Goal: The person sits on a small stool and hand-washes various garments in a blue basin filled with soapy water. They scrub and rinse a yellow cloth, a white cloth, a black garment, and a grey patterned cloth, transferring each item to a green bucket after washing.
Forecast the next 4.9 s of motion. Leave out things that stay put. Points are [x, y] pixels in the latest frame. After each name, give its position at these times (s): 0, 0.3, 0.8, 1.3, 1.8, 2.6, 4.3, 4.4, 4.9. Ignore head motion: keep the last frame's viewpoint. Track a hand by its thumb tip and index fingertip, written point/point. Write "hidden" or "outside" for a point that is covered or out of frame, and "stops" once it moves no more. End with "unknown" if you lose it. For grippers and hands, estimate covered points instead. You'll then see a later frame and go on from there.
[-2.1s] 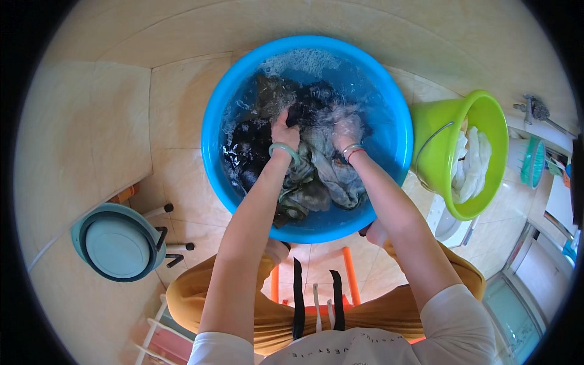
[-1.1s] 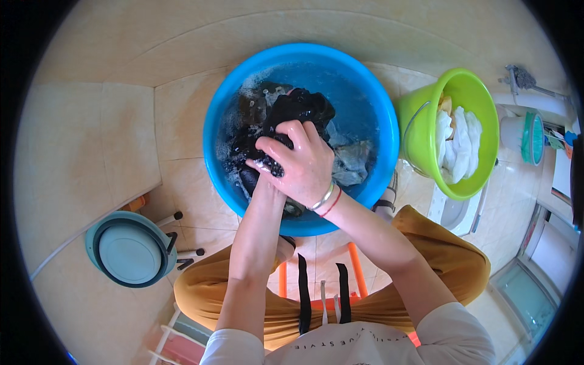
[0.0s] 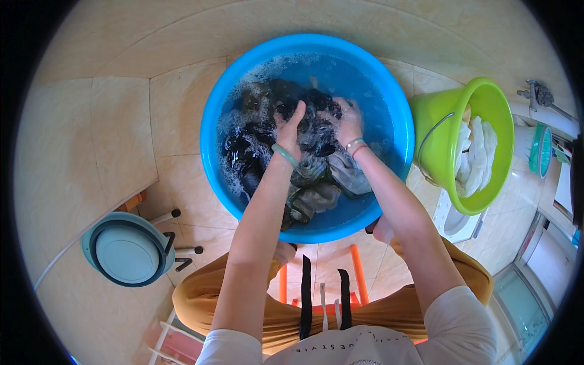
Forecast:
black garment with white label: [317, 120] [307, 131] [301, 132] [327, 130] [327, 129] [336, 168] [329, 114] [331, 113] [336, 122]
left hand: [303, 102]/[302, 100] [283, 110]/[305, 104] [277, 118]/[295, 109] [282, 117]/[287, 107] [255, 109]/[273, 92] [282, 147]/[274, 99] [310, 129]/[311, 110] [310, 127]/[312, 111] [312, 93]/[311, 78]
right hand: [325, 115]/[335, 103] [293, 186]/[296, 175] [268, 171]/[284, 164] [362, 107]/[363, 109] [382, 117]/[386, 124] [409, 162]/[442, 144] [333, 131]/[335, 130] [334, 131]/[337, 126] [372, 109]/[373, 93]

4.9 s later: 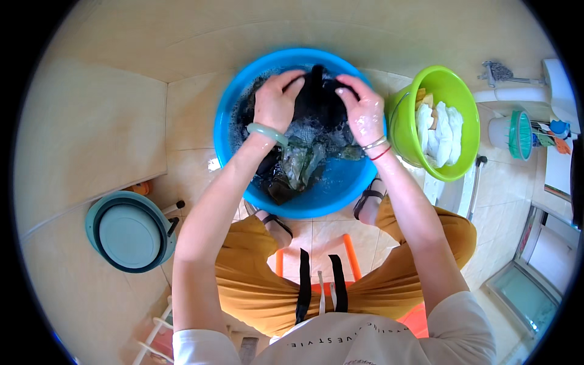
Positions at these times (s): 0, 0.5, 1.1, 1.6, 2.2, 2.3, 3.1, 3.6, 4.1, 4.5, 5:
black garment with white label: [318, 100] [356, 50] [327, 106] [329, 134] [336, 131] [336, 132] [332, 126] [318, 111] [324, 147] [318, 134] [327, 140]
left hand: [301, 81]/[300, 73] outside [312, 109]/[319, 112] [306, 101]/[328, 101] [315, 135]/[330, 124] [308, 134]/[329, 123] [351, 145]/[337, 128] [338, 155]/[317, 141] [321, 135]/[334, 142] [292, 120]/[318, 123] [308, 123]/[336, 138]
right hand: [341, 89]/[341, 79] outside [329, 113]/[338, 102] [352, 172]/[340, 161] [346, 89]/[337, 87] [357, 102]/[333, 104] [320, 109]/[319, 109] [315, 114]/[325, 91] [320, 104]/[329, 72] [385, 105]/[330, 99] [360, 87]/[336, 88]

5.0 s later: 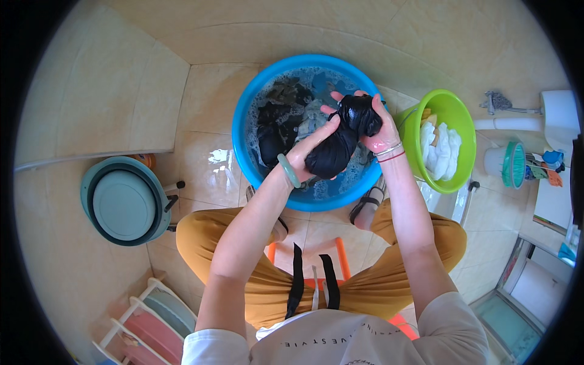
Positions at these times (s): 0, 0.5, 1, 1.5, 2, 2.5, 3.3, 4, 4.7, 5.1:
black garment with white label: [343, 135] [348, 126] [368, 118] [365, 125] [344, 129] [342, 125] [345, 94] [395, 126] [454, 148] [430, 130]
left hand: [330, 116]/[351, 135] [309, 108]/[336, 117] [371, 124]/[378, 119] [362, 183]/[369, 182] [349, 175]/[352, 173] [342, 162]/[353, 164] [315, 68]/[307, 57] [308, 89]/[346, 93] [455, 112]/[450, 108] [436, 145]/[433, 123]
right hand: [378, 93]/[357, 92] [361, 112]/[370, 104] [372, 86]/[359, 85] [337, 83]/[344, 98] [322, 97]/[323, 107] [323, 95]/[326, 100] [360, 87]/[341, 96] [414, 87]/[394, 80] [467, 132]/[459, 123] [432, 129]/[438, 128]

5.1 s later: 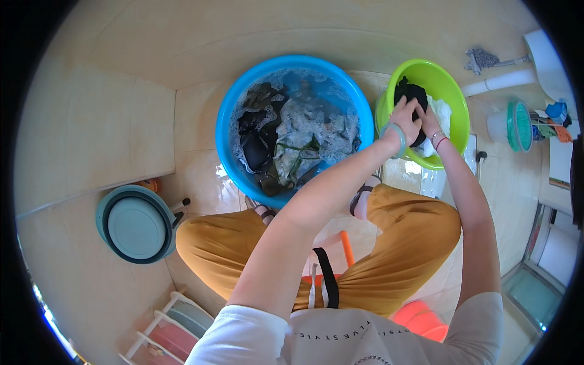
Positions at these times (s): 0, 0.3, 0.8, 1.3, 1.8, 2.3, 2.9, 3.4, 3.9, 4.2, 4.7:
black garment: [255, 141] [255, 141] [248, 135] [259, 126] [258, 127] [272, 117] [253, 90] [266, 101] [245, 87] [256, 90] [259, 98]
left hand: [419, 120]/[413, 96] [335, 116]/[333, 105] [282, 143]/[279, 130] [278, 120]/[270, 102] [286, 150]/[289, 126] [277, 126]/[280, 116] [251, 75]/[254, 67] [276, 122]/[266, 107] [252, 94]/[273, 90] [265, 105]/[276, 98] [272, 112]/[276, 107]
right hand: [417, 103]/[425, 101] [403, 84]/[404, 72] [309, 143]/[309, 125] [293, 109]/[298, 99] [307, 125]/[310, 121] [314, 122]/[316, 104] [317, 76]/[299, 81] [293, 118]/[297, 93] [267, 133]/[269, 122] [256, 145]/[260, 134] [273, 103]/[277, 103]

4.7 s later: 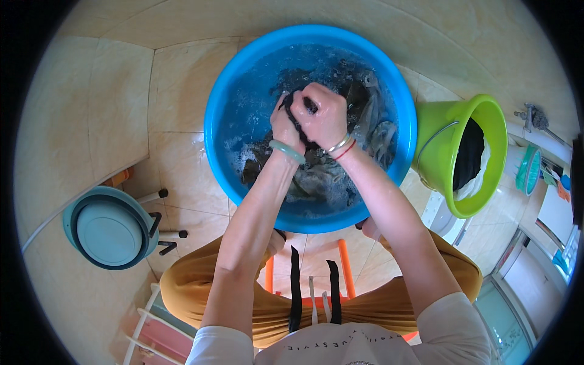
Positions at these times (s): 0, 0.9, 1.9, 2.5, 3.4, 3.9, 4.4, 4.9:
black garment: [301, 111] [305, 108] [310, 103] [322, 100] [356, 142] [373, 133] [378, 145] [379, 142]
left hand: [290, 99]/[295, 93] [295, 78]/[306, 72] [304, 95]/[285, 81] [291, 91]/[306, 98] [351, 125]/[345, 81] [337, 102]/[388, 94] [403, 156]/[400, 148] [402, 155]/[394, 120]
right hand: [299, 94]/[305, 95] [278, 156]/[295, 149] [328, 102]/[337, 92] [316, 119]/[326, 105] [380, 112]/[354, 102] [405, 88]/[380, 80] [425, 99]/[381, 62] [373, 108]/[381, 100]

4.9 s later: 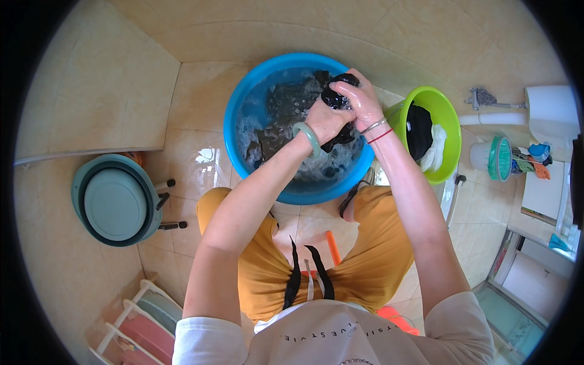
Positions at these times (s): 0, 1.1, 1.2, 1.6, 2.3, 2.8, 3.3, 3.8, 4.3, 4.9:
black garment: [340, 106] [346, 85] [345, 86] [333, 90] [347, 113] [346, 121] [325, 132] [309, 139] [301, 129] [333, 100]
left hand: [356, 112]/[350, 98] [329, 69]/[317, 66] [327, 69]/[316, 66] [317, 65]/[330, 66] [357, 126]/[367, 112] [348, 168]/[364, 168] [335, 178]/[343, 177] [321, 170]/[330, 166] [327, 163]/[329, 161] [329, 93]/[322, 79]
right hand: [333, 84]/[338, 81] [357, 70]/[365, 57] [356, 70]/[365, 57] [349, 74]/[351, 66] [352, 80]/[328, 75] [333, 87]/[323, 106] [303, 107]/[300, 124] [295, 118]/[302, 128] [297, 118]/[303, 124] [367, 75]/[336, 78]

